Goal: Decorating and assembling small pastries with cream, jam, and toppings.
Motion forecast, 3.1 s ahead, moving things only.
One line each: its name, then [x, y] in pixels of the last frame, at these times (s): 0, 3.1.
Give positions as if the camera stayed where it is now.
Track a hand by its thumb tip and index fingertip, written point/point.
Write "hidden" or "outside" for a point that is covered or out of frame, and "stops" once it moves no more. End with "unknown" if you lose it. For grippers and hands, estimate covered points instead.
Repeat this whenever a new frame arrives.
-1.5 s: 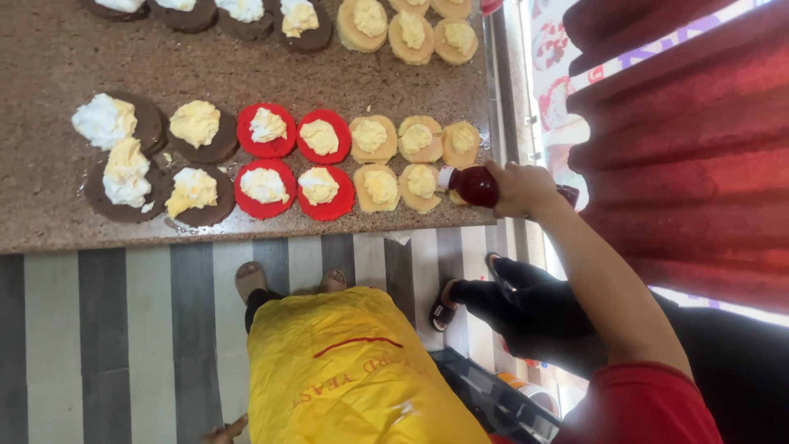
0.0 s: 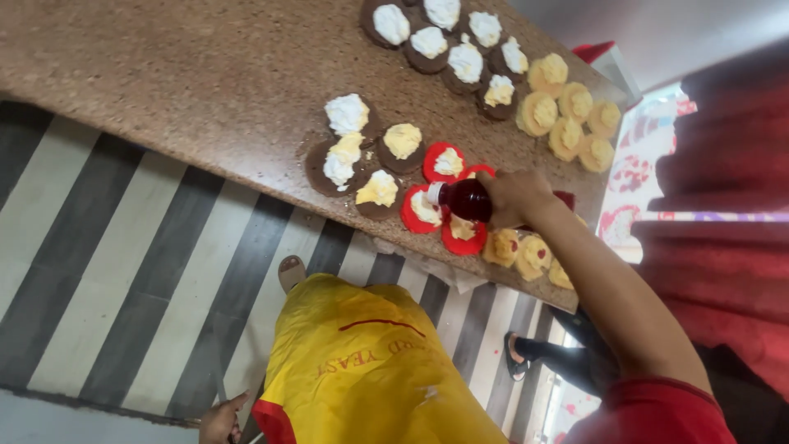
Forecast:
red jam bottle: [496, 201] [605, 14]
right hand: [493, 226]/[481, 182] [593, 30]/outside

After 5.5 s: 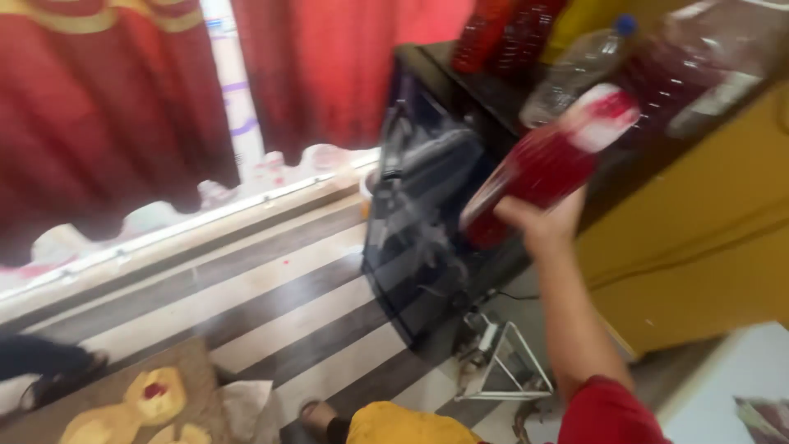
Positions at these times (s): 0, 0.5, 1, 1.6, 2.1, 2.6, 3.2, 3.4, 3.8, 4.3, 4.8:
red jam bottle: [546, 168] [596, 85] hidden hidden hidden hidden hidden hidden hidden hidden hidden
palette knife with black handle: hidden hidden [322, 379] [283, 380] [230, 372] [226, 350] [223, 348] [225, 350] [156, 386] [171, 374] [165, 368]
right hand: [499, 210]/[553, 152] [566, 96]/[605, 74] [491, 319]/[470, 246] [292, 383]/[272, 373] [262, 358]/[243, 362] [252, 347]/[235, 350] [248, 347]/[236, 353] [248, 346]/[236, 354] [191, 374]/[181, 379] [199, 365]/[181, 373] [188, 353]/[170, 364]

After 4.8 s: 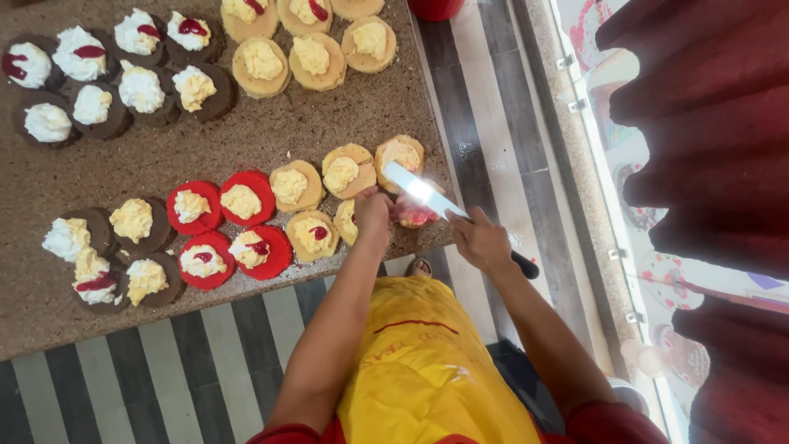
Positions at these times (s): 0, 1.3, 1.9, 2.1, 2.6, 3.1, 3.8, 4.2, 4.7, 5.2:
palette knife with black handle: [445, 207] [446, 214] [406, 256] [400, 259] [389, 262] [388, 260] [368, 200] [365, 207] [372, 210] [387, 214]
left hand: [385, 201]/[382, 188] [381, 207]/[380, 205] [356, 268]/[350, 256] [352, 269]/[346, 255] [348, 271]/[343, 255] [348, 272]/[343, 255] [348, 272]/[346, 259] [323, 179]/[297, 124] [321, 189]/[322, 120] [326, 185]/[319, 119]
right hand: [456, 227]/[448, 211] [462, 238]/[457, 224] [420, 280]/[412, 263] [411, 278]/[403, 259] [400, 286]/[396, 271] [395, 288]/[388, 269] [374, 228]/[377, 210] [371, 237]/[375, 222] [374, 236]/[371, 214] [388, 233]/[384, 211]

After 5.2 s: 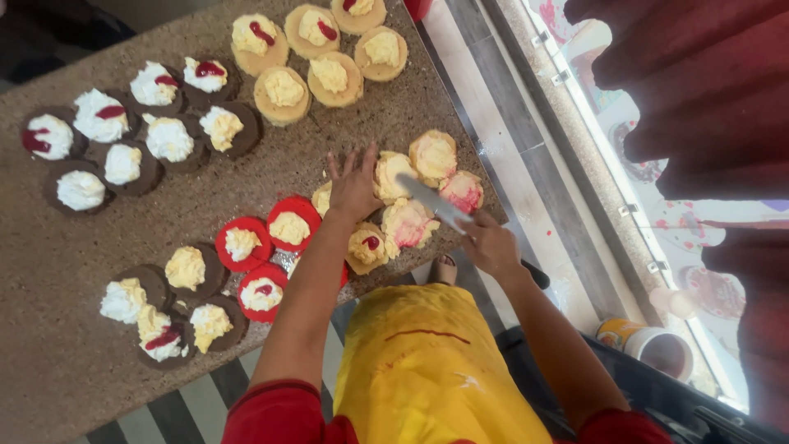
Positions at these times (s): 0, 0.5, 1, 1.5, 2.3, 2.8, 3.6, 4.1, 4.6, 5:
palette knife with black handle: [456, 218] [434, 216] [423, 288] [422, 282] [406, 237] [408, 263] [366, 317] [381, 328] [377, 338] [349, 324]
left hand: [387, 204]/[372, 142] [382, 205]/[370, 142] [357, 209]/[350, 198] [392, 292]/[390, 268] [394, 296]/[394, 273] [388, 305]/[393, 280] [351, 331]/[355, 301] stops
right hand: [461, 236]/[453, 216] [437, 242]/[433, 226] [434, 305]/[426, 290] [434, 302]/[426, 286] [412, 259]/[403, 244] [410, 287]/[404, 269] [382, 346]/[379, 327] [390, 345]/[381, 329] [381, 361]/[374, 342] [358, 348]/[356, 329]

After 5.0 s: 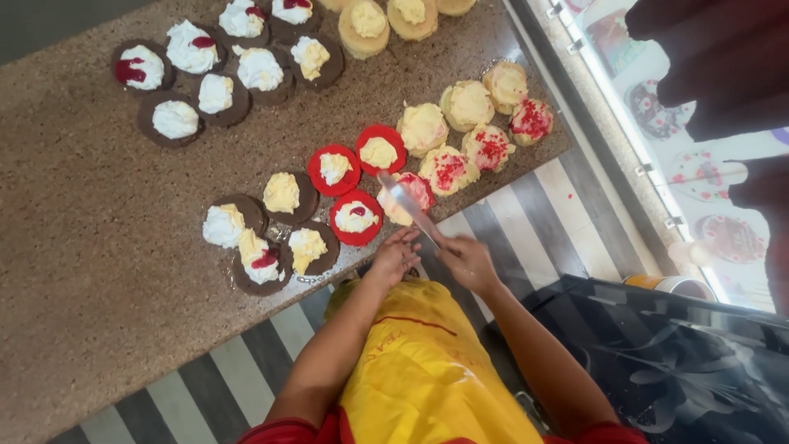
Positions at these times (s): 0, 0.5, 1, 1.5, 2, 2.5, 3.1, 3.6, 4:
palette knife with black handle: [427, 226] [414, 187] [417, 196] [409, 234] [396, 246] [396, 252] [367, 211] [364, 193] [359, 203]
left hand: [411, 253]/[413, 226] [411, 255]/[414, 228] [409, 254]/[413, 228] [395, 268]/[400, 241] [375, 275]/[373, 244] [373, 275]/[370, 242] [368, 277]/[371, 242] [302, 141]/[307, 135] [313, 150]/[315, 144]
right hand: [438, 248]/[434, 230] [423, 208]/[423, 196] [420, 216]/[417, 196] [421, 256]/[419, 244] [409, 269]/[409, 260] [405, 275]/[401, 264] [371, 231]/[366, 212] [367, 223]/[369, 205] [360, 227]/[360, 208]

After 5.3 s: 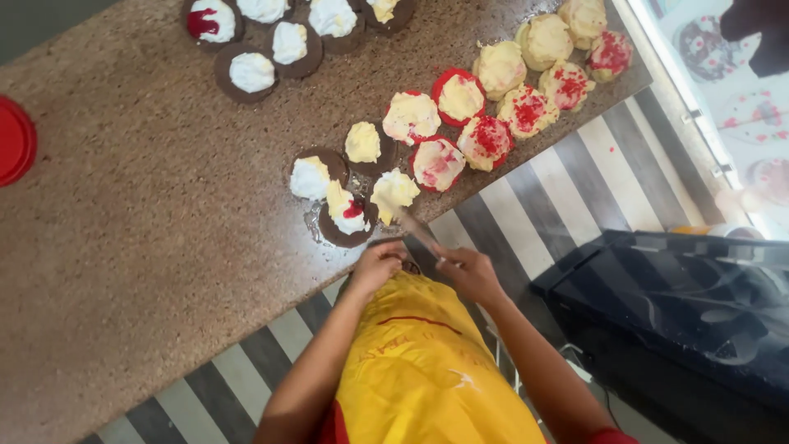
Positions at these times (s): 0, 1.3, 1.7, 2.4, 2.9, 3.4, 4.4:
palette knife with black handle: [427, 239] [395, 197] [396, 181] [382, 196] [392, 209] [384, 238] [374, 254]
left hand: [397, 256]/[401, 240] [394, 268]/[397, 242] [313, 130]/[313, 110] [336, 129]/[333, 107] [291, 165]/[292, 163] [333, 249]/[327, 220] [331, 254]/[336, 224]
right hand: [442, 261]/[437, 244] [402, 223]/[396, 200] [396, 210]/[397, 195] [384, 214]/[388, 196] [395, 235]/[395, 221] [386, 266]/[385, 257] [377, 281]/[371, 262]

